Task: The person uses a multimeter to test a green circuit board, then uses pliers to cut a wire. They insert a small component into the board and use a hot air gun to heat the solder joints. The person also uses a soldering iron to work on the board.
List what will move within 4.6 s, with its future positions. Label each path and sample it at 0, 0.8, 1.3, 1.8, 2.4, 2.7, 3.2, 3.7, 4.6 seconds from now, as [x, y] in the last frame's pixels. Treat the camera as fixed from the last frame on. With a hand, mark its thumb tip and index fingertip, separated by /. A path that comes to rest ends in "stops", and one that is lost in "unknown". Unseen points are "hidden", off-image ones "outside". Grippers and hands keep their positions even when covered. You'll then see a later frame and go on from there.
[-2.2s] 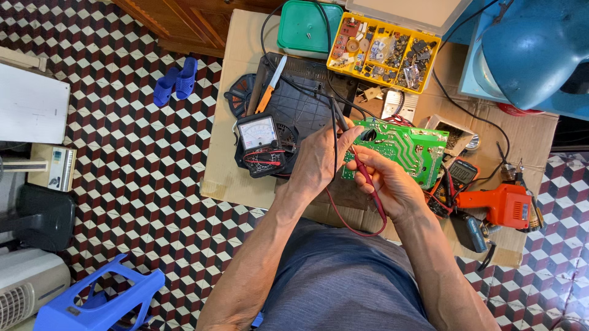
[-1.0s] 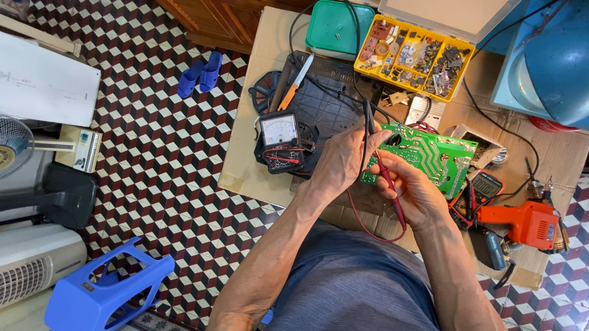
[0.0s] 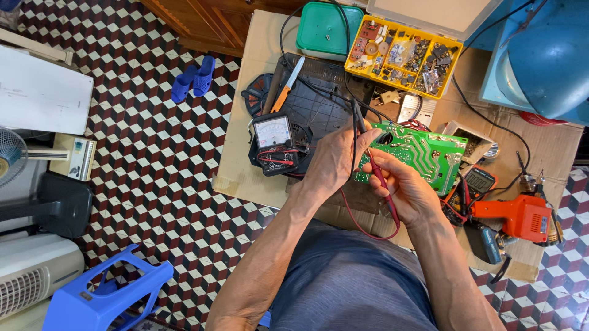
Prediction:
black multimeter probe: [359, 118] [359, 128] [393, 126] [411, 117] [408, 115] [404, 117] [381, 119] [334, 177] [325, 191]
red multimeter probe: [383, 187] [398, 180] [411, 188] [415, 186] [416, 187] [415, 189] [414, 189] [385, 177] hidden
left hand: [373, 135]/[367, 128] [365, 136]/[373, 137] [403, 136]/[408, 141] [418, 131]/[408, 145] [416, 129]/[413, 140] [415, 128]/[413, 139] [397, 128]/[398, 140] [324, 167]/[316, 166] outside
right hand: [381, 159]/[368, 150] [406, 158]/[394, 141] [424, 158]/[410, 138] [429, 157]/[415, 143] [431, 154]/[416, 147] [428, 156]/[413, 150] [425, 156]/[409, 150] [368, 164]/[360, 169] [349, 187]/[344, 190]

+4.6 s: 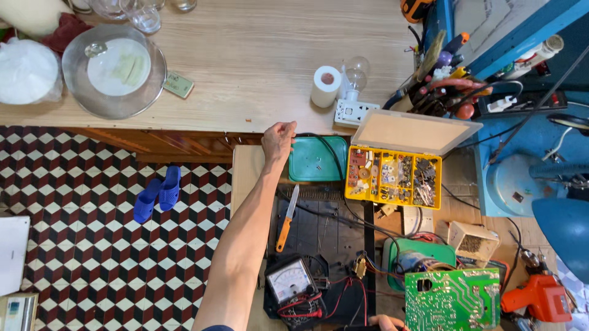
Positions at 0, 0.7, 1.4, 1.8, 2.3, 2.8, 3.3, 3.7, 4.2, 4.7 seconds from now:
black multimeter probe: [359, 328] [352, 325] outside outside [401, 312] [399, 306] [395, 316] stops
red multimeter probe: hidden hidden outside outside [406, 315] [407, 309] [403, 319] stops
left hand: [294, 123]/[293, 128] [286, 118]/[288, 124] outside outside [391, 319]/[382, 311] [387, 313]/[380, 305] [383, 314]/[379, 297] outside outside outside
right hand: [378, 310]/[372, 312] [371, 312]/[366, 312] outside outside outside outside outside [468, 317]/[462, 308] [465, 280]/[462, 275] [418, 260]/[421, 255]

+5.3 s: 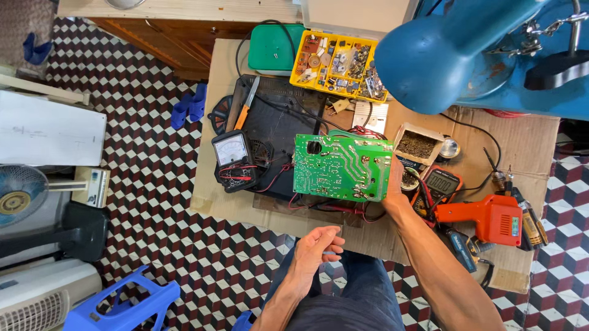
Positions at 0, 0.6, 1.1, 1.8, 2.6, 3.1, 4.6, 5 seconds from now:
red-handled scissors: hidden outside outside outside outside outside [267, 49] [291, 198]
small electronic component with wire leads: hidden [380, 220] [301, 187] [276, 166] [262, 135] [231, 128] hidden [297, 143]
left hand: [330, 231]/[338, 231] [320, 226]/[330, 220] [282, 190]/[301, 185] [266, 164]/[280, 162] [244, 134]/[258, 134] [218, 126]/[235, 131] [210, 83]/[238, 74] [280, 149]/[300, 148]
right hand: [367, 161]/[372, 156] [395, 210]/[396, 204] [310, 194]/[311, 187] [278, 166]/[282, 154] [275, 118]/[280, 105] outside [295, 98]/[299, 63] [299, 245]/[296, 228]

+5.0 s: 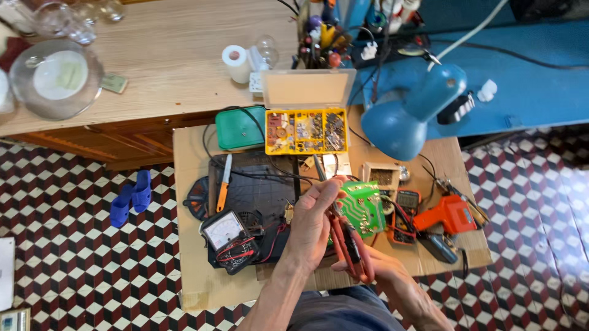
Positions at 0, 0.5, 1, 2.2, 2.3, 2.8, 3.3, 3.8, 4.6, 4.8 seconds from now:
red-handled scissors: [341, 225] [401, 263] [407, 259] [404, 256] [405, 256] [402, 254] [325, 233] [303, 220] [249, 174] [255, 181]
small electronic component with wire leads: [339, 180] [386, 198] [391, 197] [380, 197] [381, 197] [376, 195] [292, 186] [240, 151] [243, 141] [251, 144]
left hand: [330, 188]/[338, 184] [377, 200]/[380, 197] [377, 194]/[379, 195] [373, 197]/[375, 198] [373, 197]/[377, 198] [368, 195]/[373, 196] [283, 192]/[292, 190] [233, 151]/[241, 154] [234, 139]/[246, 145] [244, 142]/[253, 149]
right hand: [360, 261]/[342, 252] [374, 286]/[374, 265] [390, 262]/[385, 266] [385, 259]/[382, 275] [385, 260]/[383, 276] [381, 258]/[381, 274] [319, 245]/[324, 257] [300, 234]/[305, 243] [245, 189]/[252, 203] [251, 197]/[258, 212]

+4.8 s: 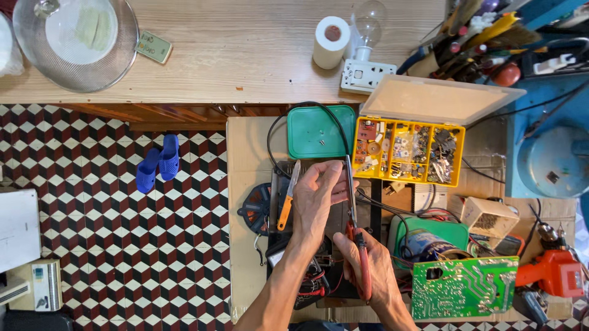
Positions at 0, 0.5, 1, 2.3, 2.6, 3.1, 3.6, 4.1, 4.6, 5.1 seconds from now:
red-handled scissors: [354, 230] [472, 330] outside outside outside outside [523, 219] outside stops
small electronic component with wire leads: [343, 164] [485, 253] [549, 291] outside outside [585, 318] [510, 299] outside outside outside
left hand: [336, 165]/[342, 166] [479, 258]/[475, 251] [546, 294]/[536, 290] outside outside [579, 325]/[570, 311] [507, 310]/[495, 293] outside/[520, 330] outside outside
right hand: [338, 237]/[343, 252] outside outside outside outside outside [509, 226]/[522, 221] outside/[553, 324] outside outside

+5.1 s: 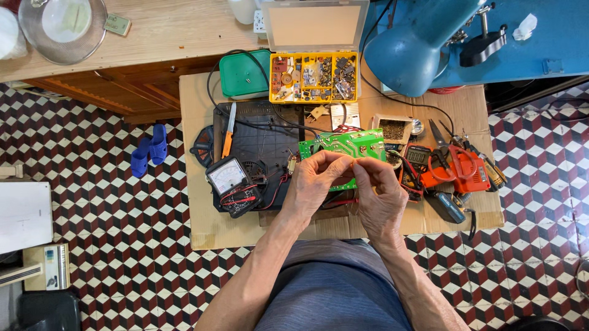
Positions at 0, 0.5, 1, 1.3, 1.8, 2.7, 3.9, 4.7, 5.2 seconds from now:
green circuit board: [342, 160] [342, 160] [342, 160] [342, 160] [342, 160] [342, 160] [342, 160] [345, 168] [352, 176]
small electronic component with wire leads: [354, 160] [351, 165] [341, 168] [335, 170] [331, 170] [332, 171] [326, 182] [361, 185] [398, 185]
left hand: [345, 160]/[351, 161] [341, 165]/[347, 165] [332, 165]/[339, 168] [326, 167]/[333, 171] [321, 166]/[327, 171] [325, 169]/[331, 171] [322, 181]/[324, 184] [301, 162]/[300, 154] [313, 161]/[313, 159]
right hand: [356, 169]/[359, 162] [353, 174]/[356, 166] [347, 179]/[351, 170] [339, 181]/[343, 171] [335, 180]/[336, 172] [335, 179]/[338, 172] [329, 189]/[329, 180] [364, 189]/[367, 184] [403, 183]/[405, 184]

